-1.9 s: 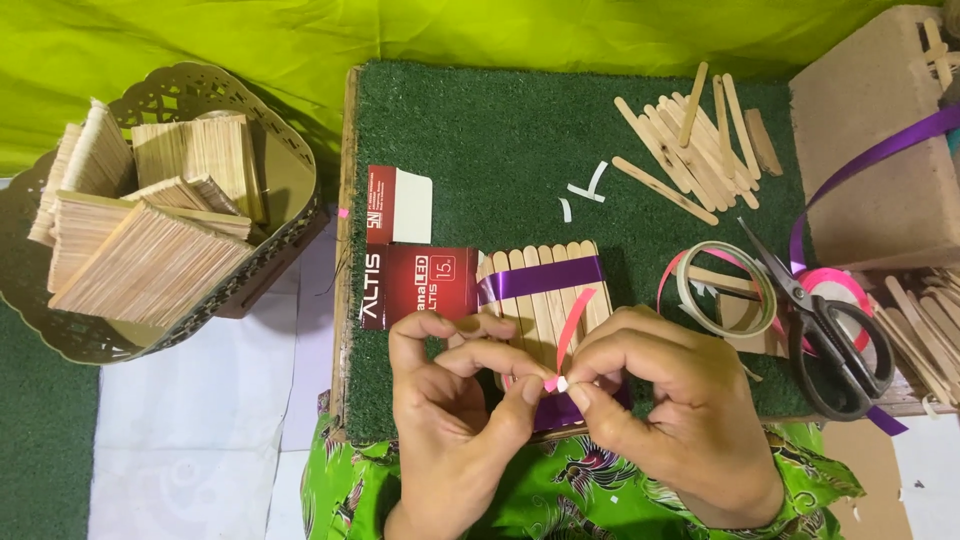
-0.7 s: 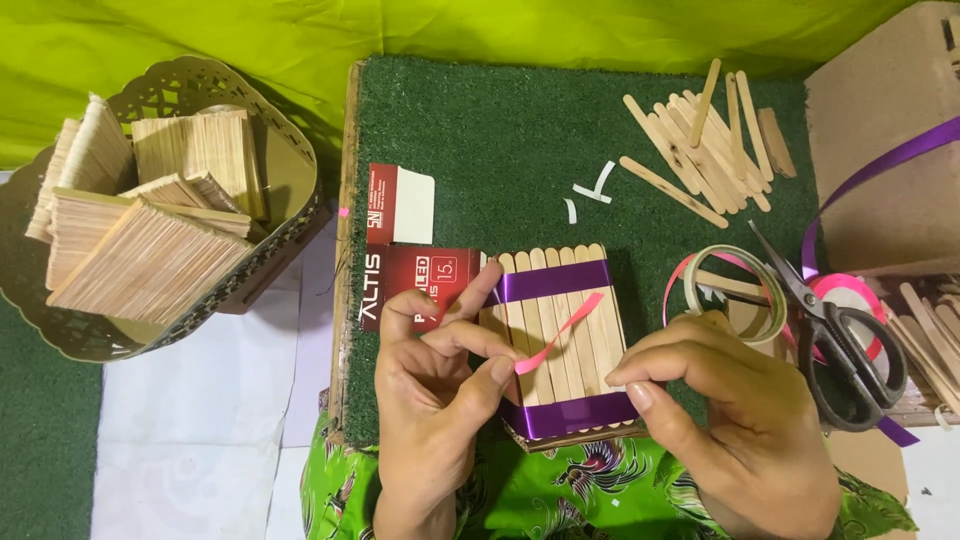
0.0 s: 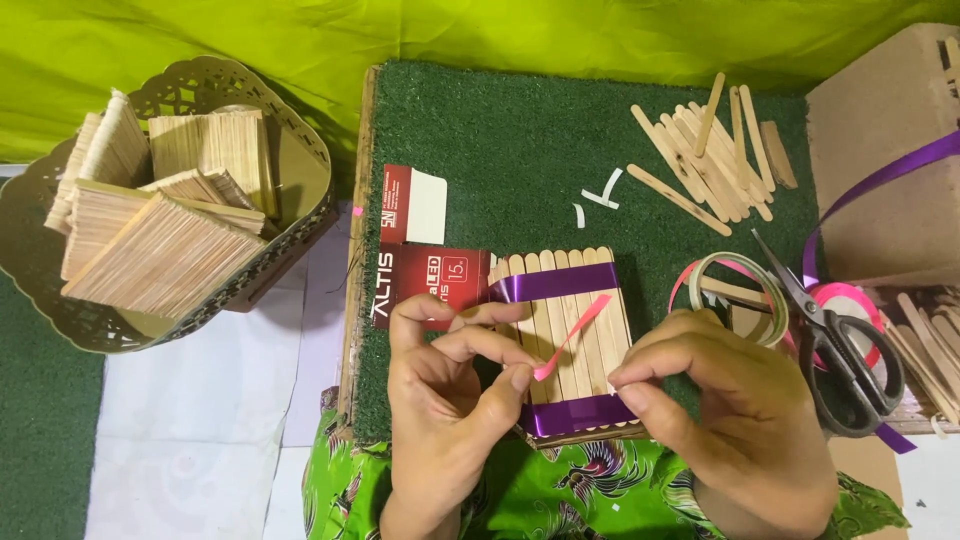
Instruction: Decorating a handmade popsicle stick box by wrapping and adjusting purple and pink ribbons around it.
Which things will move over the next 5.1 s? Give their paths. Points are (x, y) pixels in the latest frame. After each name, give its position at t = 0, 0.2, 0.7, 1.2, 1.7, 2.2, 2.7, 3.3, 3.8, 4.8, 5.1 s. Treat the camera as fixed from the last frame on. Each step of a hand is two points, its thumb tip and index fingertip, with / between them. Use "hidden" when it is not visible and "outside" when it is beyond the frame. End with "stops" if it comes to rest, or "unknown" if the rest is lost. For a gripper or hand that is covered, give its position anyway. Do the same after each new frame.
left hand: (529, 363)/(462, 316) (528, 363)/(463, 320) (533, 364)/(467, 318) (537, 364)/(508, 343) (532, 363)/(518, 356) (534, 359)/(469, 314) (533, 361)/(468, 316) (540, 376)/(520, 357) (561, 403)/(550, 394) (549, 422)/(549, 426) (532, 435)/(541, 424)
right hand: (630, 388)/(617, 389) (628, 398)/(634, 400) (650, 402)/(667, 395) (657, 392)/(648, 378) (626, 385)/(620, 382) (612, 371)/(713, 404) (609, 354)/(619, 346) (609, 328)/(600, 323) (660, 310)/(602, 306) (632, 328)/(588, 313) (613, 344)/(578, 330)

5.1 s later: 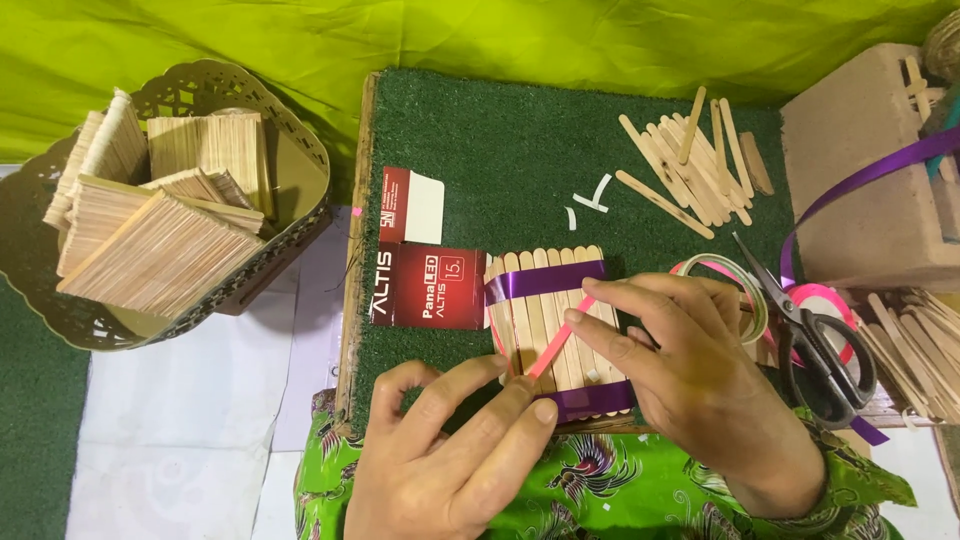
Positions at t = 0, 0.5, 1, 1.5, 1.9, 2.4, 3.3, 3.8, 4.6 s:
popsicle stick box with purple ribbon bands: (559, 336) (554, 337) (549, 340) (561, 335) (575, 332) stops
short pink ribbon strip: (561, 337) (549, 351) (570, 338) (574, 336) (603, 333) (627, 330) stops
left hand: (532, 421)/(540, 410) (487, 384)/(487, 357) (500, 441)/(468, 275) (541, 446)/(482, 270) (566, 449)/(513, 271) (585, 445)/(550, 293) (583, 436)/(563, 306) (582, 432)/(565, 308) (583, 432)/(573, 315)
right hand: (606, 339)/(572, 325) (576, 358)/(549, 337) (648, 337)/(638, 297) (676, 377)/(640, 283) (668, 390)/(645, 293) (687, 424)/(647, 308) (679, 436)/(630, 322) (678, 482)/(616, 353) (655, 529)/(617, 361)

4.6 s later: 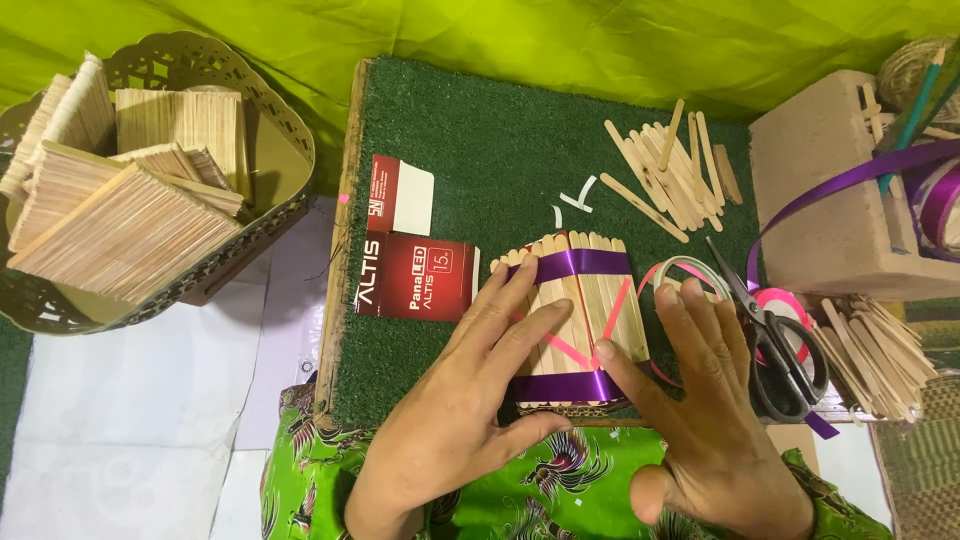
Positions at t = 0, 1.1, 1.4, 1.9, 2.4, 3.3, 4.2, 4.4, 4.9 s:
short pink ribbon strip: (614, 320) (614, 316) (615, 314) (616, 317) (618, 320) (616, 318) (622, 313) (618, 313) (594, 320)
left hand: (569, 422)/(563, 307) (568, 415)/(585, 358) (578, 416)/(573, 353) (574, 413)/(573, 342) (573, 418)/(587, 342) (572, 414)/(578, 343) (567, 413)/(598, 346) (572, 414)/(586, 352) (553, 416)/(560, 357)
right hand: (638, 514)/(603, 353) (574, 539)/(598, 347) (541, 529)/(597, 353) (566, 534)/(591, 356) (690, 402)/(638, 293) (651, 522)/(597, 349) (677, 476)/(603, 340) (678, 446)/(613, 324) (686, 381)/(624, 280)

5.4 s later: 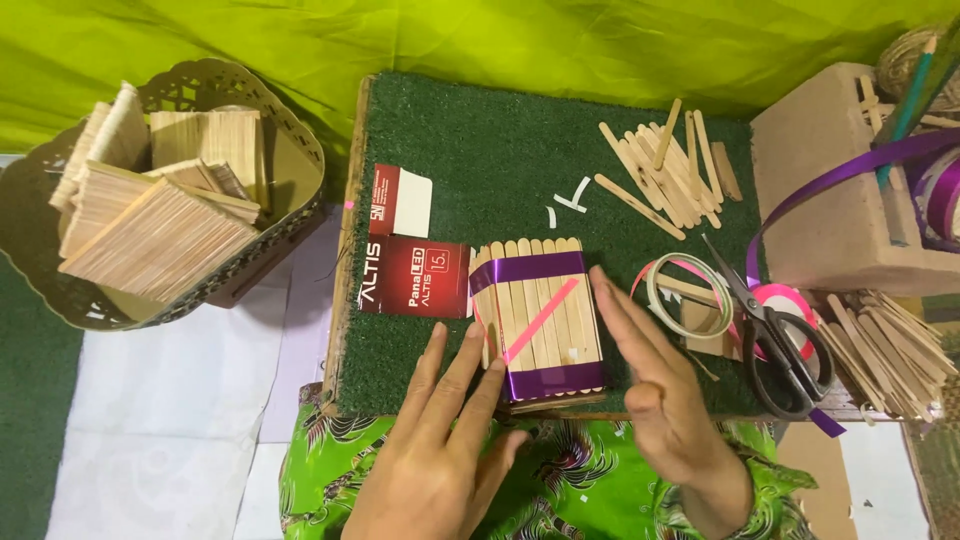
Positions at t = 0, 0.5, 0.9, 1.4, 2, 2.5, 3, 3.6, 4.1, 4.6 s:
short pink ribbon strip: (540, 320) (532, 327) (531, 331) (534, 331) (530, 333) stops
left hand: (530, 434)/(500, 364) (527, 459)/(462, 365) (533, 447)/(484, 375) (520, 422)/(485, 374) (529, 419)/(490, 376) (533, 420)/(475, 388) (552, 429)/(517, 389) (544, 426)/(514, 391) stops
right hand: (649, 392)/(605, 289) (646, 399)/(602, 295) (637, 417)/(591, 299) (629, 384)/(576, 291) (606, 407)/(554, 307) (608, 420)/(561, 313) (600, 430)/(555, 320) (569, 468)/(512, 341) (601, 409)/(545, 292) (568, 486)/(500, 350)

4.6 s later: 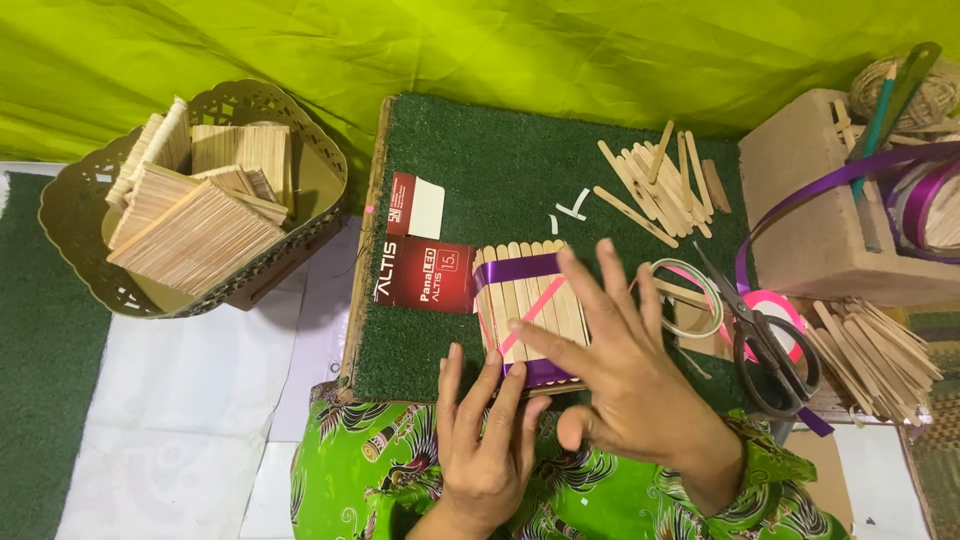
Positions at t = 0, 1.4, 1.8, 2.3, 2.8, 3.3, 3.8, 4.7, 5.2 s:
popsicle stick box with purple ribbon bands: (533, 315) (535, 315) (535, 316) (537, 315) (536, 314) (535, 315) (535, 316) (530, 317) (558, 328)
short pink ribbon strip: (533, 314) (537, 313) (537, 314) (538, 313) (539, 312) (538, 313) (540, 315) (544, 314) (576, 326)
left hand: (545, 404)/(519, 370) (539, 396)/(482, 374) (543, 399)/(489, 374) (541, 398)/(488, 374) (540, 397)/(481, 372) (540, 399)/(485, 372) (543, 408)/(482, 389) (560, 434)/(491, 349) (594, 463)/(516, 369)
right hand: (567, 442)/(507, 328) (577, 424)/(590, 295) (556, 394)/(598, 300) (551, 396)/(609, 297) (554, 395)/(598, 303) (554, 397)/(597, 305) (556, 396)/(598, 305) (563, 397)/(605, 320) (590, 408)/(633, 331)

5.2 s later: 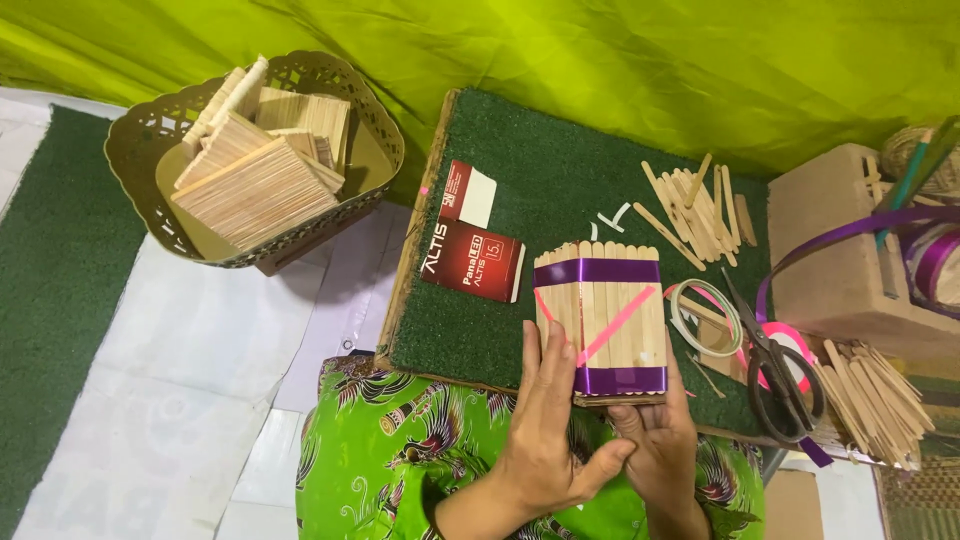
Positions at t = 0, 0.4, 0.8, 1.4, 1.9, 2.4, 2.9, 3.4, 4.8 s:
popsicle stick box with purple ribbon bands: (603, 321) (634, 319) (624, 310) (622, 303) (609, 303) (586, 303) (590, 302) (606, 305) (612, 310)
short pink ribbon strip: (615, 324) (626, 317) (608, 306) (599, 295) (571, 295) hidden hidden hidden hidden
left hand: (628, 449)/(565, 351) (625, 428)/(577, 344) (601, 410)/(560, 334) (576, 377)/(563, 325) (529, 353)/(537, 320) (505, 367)/(508, 325) (559, 361)/(529, 270) (583, 338)/(555, 267) (615, 398)/(612, 310)
right hand: (614, 405)/(660, 340) (627, 405)/(684, 331) (621, 394)/(684, 316) (621, 381)/(669, 304) (604, 381)/(639, 311) (575, 415)/(635, 320) (699, 371)/(639, 286) (687, 359)/(641, 288) (620, 407)/(637, 319)

